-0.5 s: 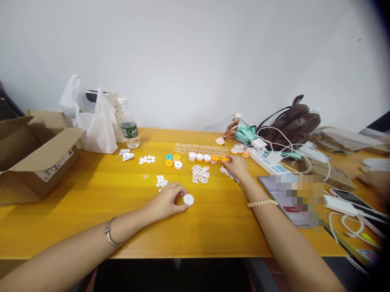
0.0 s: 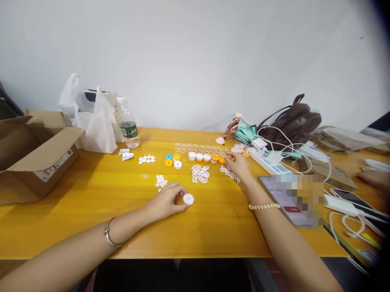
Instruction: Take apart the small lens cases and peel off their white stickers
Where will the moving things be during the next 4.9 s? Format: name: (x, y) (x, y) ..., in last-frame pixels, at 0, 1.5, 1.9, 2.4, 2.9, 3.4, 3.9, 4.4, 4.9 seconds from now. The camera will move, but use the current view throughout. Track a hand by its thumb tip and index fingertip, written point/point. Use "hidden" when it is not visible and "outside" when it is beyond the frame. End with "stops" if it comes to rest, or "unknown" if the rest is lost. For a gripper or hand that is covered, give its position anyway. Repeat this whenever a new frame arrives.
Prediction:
left hand: (187, 205)/(187, 197) (189, 206)/(190, 196) (189, 200)/(185, 199) (185, 200)/(184, 203) (185, 201)/(184, 201) (162, 174)/(162, 176) (165, 180)/(164, 180) (186, 204)/(187, 201) (188, 201)/(185, 202)
right hand: (225, 156)/(225, 155) (194, 202)/(191, 199) (189, 205)/(189, 199) (186, 207)/(185, 199) (187, 209)/(188, 200) (187, 207)/(187, 199) (188, 208)/(187, 197) (186, 208)/(187, 198) (185, 209)/(188, 200)

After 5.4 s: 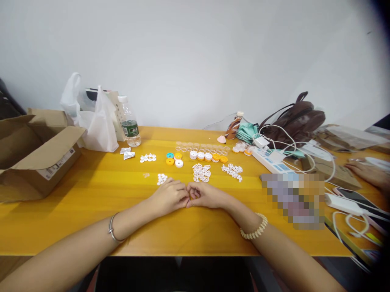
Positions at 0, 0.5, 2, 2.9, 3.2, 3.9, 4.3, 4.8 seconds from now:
left hand: (190, 199)/(186, 199) (168, 180)/(166, 183) (185, 197)/(182, 198) (185, 200)/(184, 199) (184, 199)/(182, 199) (183, 192)/(181, 192) (144, 171)/(142, 172) (148, 175)/(145, 177)

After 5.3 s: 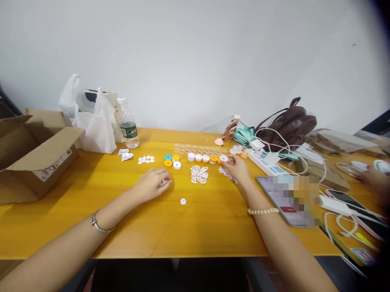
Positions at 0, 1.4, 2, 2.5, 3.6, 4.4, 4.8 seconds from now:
clear case base with white center: (183, 201) (238, 152) hidden hidden hidden hidden hidden
clear case with orange insert: (244, 155) hidden (245, 154) (244, 155) (182, 197) stops
left hand: (170, 181)/(169, 183) (176, 187)/(176, 187) (145, 160)/(145, 163) (145, 159)/(144, 160) (187, 208)/(185, 203) stops
right hand: (221, 160)/(225, 157) (237, 153)/(237, 152) (248, 153)/(249, 148) (245, 151)/(248, 148) (184, 199)/(189, 195) (183, 207)/(182, 191) (185, 202)/(187, 197)

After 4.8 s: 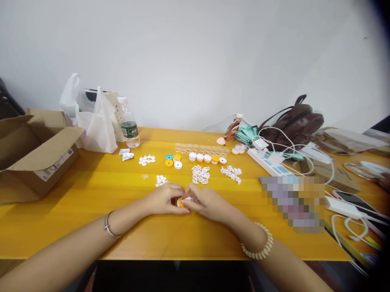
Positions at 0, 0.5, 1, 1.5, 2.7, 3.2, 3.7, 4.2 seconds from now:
clear round lid: (188, 199) (190, 199) (190, 199) (190, 200) (188, 194) (169, 148) (170, 145) (173, 146)
left hand: (188, 212)/(186, 203) (188, 211)/(187, 202) (188, 212)/(187, 204) (189, 212)/(185, 207) (187, 195)/(191, 188) (171, 147)/(169, 146) (173, 145)/(170, 141) (185, 201)/(191, 197)

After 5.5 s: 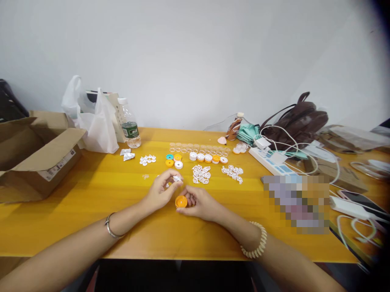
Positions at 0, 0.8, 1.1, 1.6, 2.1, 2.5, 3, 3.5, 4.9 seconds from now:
small white patterned insert: (177, 179) (186, 186) (187, 182) (187, 184) (188, 186) (186, 186) (186, 187) (185, 186) (182, 181)
left hand: (180, 180)/(179, 179) (189, 190)/(184, 190) (187, 185)/(188, 187) (183, 184)/(186, 186) (183, 186)/(188, 187) (185, 185)/(189, 191) (185, 185)/(188, 193) (184, 183)/(187, 191) (180, 178)/(183, 184)
right hand: (179, 211)/(183, 202) (189, 187)/(186, 184) (190, 184)/(191, 184) (190, 185)/(186, 184) (191, 186)/(186, 185) (190, 184)/(186, 187) (188, 184)/(190, 188) (189, 184)/(190, 188) (204, 171)/(203, 173)

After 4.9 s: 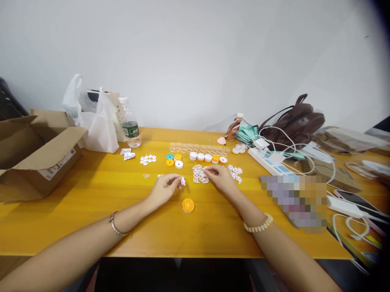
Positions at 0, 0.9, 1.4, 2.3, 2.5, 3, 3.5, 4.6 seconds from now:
small white patterned insert: (183, 181) (188, 181) (186, 179) (189, 184) (189, 184) (190, 185) (189, 187) (188, 183)
left hand: (181, 178)/(184, 183) (183, 181)/(187, 178) (183, 180)/(185, 182) (185, 184)/(186, 189) (185, 184)/(185, 189) (186, 184)/(185, 189) (187, 185)/(187, 191) (185, 182)/(184, 187)
right hand: (205, 171)/(204, 173) (189, 184)/(188, 182) (190, 183)/(188, 182) (192, 183)/(192, 187) (192, 182)/(193, 188) (192, 180)/(193, 186) (190, 183)/(192, 187) (200, 172)/(201, 174)

